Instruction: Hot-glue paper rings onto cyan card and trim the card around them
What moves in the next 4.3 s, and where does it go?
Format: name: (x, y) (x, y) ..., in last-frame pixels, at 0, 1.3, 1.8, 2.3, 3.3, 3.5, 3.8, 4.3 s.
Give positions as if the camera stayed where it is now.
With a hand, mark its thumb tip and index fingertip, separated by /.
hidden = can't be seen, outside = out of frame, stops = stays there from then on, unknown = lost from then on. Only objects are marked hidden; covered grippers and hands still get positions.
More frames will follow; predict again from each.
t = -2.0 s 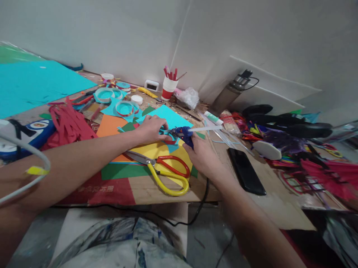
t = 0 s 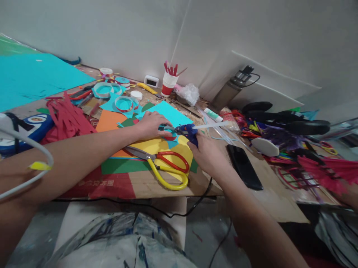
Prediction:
blue hot glue gun: (188, 132) (187, 131) (187, 131) (186, 132) (188, 130) (189, 129) (193, 122) (192, 122)
right hand: (190, 141)/(187, 138) (188, 140)/(185, 136) (187, 139)/(184, 134) (186, 140)/(184, 136) (187, 139)/(185, 134) (187, 138)/(185, 133) (191, 133)/(189, 129) (189, 133)/(188, 129)

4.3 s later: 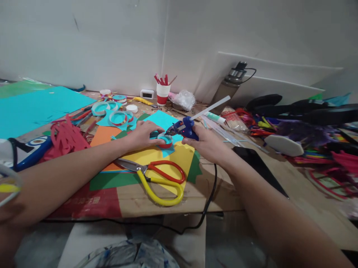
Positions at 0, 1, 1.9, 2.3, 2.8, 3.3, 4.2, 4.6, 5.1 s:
blue hot glue gun: (185, 127) (183, 131) (179, 132) (177, 134) (179, 133) stops
right hand: (183, 139)/(183, 135) (182, 141)/(181, 138) (179, 142)/(178, 140) (178, 143)/(177, 141) (178, 142)/(177, 140) (177, 142)/(177, 140) (179, 143)/(180, 145) (180, 142)/(178, 138) (182, 142)/(181, 140)

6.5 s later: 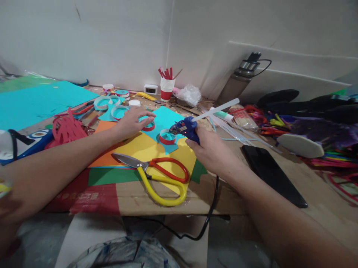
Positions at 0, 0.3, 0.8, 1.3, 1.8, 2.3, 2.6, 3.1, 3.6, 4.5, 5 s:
blue hot glue gun: (187, 128) (187, 129) (188, 128) (188, 129) (193, 125) (190, 128) (193, 125) (192, 125) (184, 121) (175, 116) (175, 117)
left hand: (155, 119)/(156, 119) (153, 121)/(152, 119) (153, 128)/(152, 123) (149, 118)/(150, 120) (152, 123)/(151, 122) (148, 118)/(150, 120) (152, 126)/(153, 121) (152, 128)/(153, 123) (151, 133)/(154, 122) (140, 107)/(148, 115) (151, 133)/(154, 123)
right hand: (188, 138)/(187, 136) (186, 139)/(186, 137) (188, 138)/(186, 136) (188, 138)/(187, 135) (191, 136)/(188, 133) (190, 138)/(188, 136) (191, 136)/(188, 133) (188, 135)/(187, 130) (180, 131)/(180, 128) (170, 125)/(168, 117) (171, 126)/(170, 121)

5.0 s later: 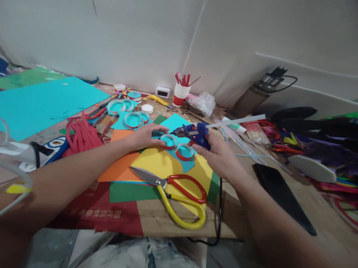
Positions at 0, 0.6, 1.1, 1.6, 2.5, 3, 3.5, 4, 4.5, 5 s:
left hand: (168, 145)/(169, 132) (169, 133)/(169, 131) (170, 147)/(172, 129) (168, 143)/(173, 128) (164, 149)/(175, 124) (164, 148)/(172, 124) (168, 142)/(171, 124) (166, 146)/(171, 126) stops
right hand: (192, 142)/(189, 135) (192, 143)/(190, 138) (191, 144)/(190, 139) (192, 143)/(190, 138) (192, 144)/(192, 141) (191, 144)/(191, 142) (191, 145)/(190, 143) (190, 146)/(191, 145) (189, 145)/(187, 142) (188, 145)/(186, 142)

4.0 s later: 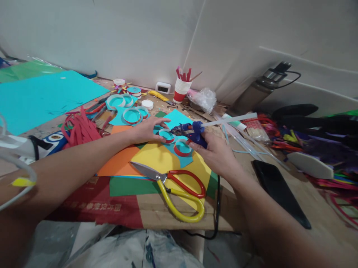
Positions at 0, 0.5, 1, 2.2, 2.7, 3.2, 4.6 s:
blue hot glue gun: (194, 131) (193, 132) (191, 132) (191, 132) (190, 132) (188, 133) (183, 135)
left hand: (166, 142)/(171, 122) (166, 144)/(172, 120) (167, 143)/(172, 121) (167, 138)/(169, 127) (167, 141)/(171, 130) stops

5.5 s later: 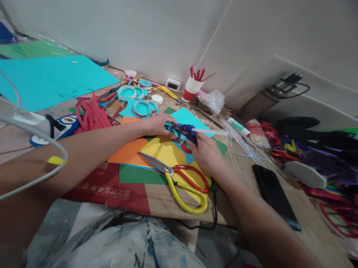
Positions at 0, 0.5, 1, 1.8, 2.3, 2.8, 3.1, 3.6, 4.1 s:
right hand: (188, 140)/(185, 137) (187, 139)/(185, 136) (189, 140)/(187, 134) (194, 141)/(193, 141) (194, 139)/(193, 140) (192, 139)/(191, 138) (193, 139)/(192, 137) (192, 138)/(193, 136) (191, 137)/(191, 135)

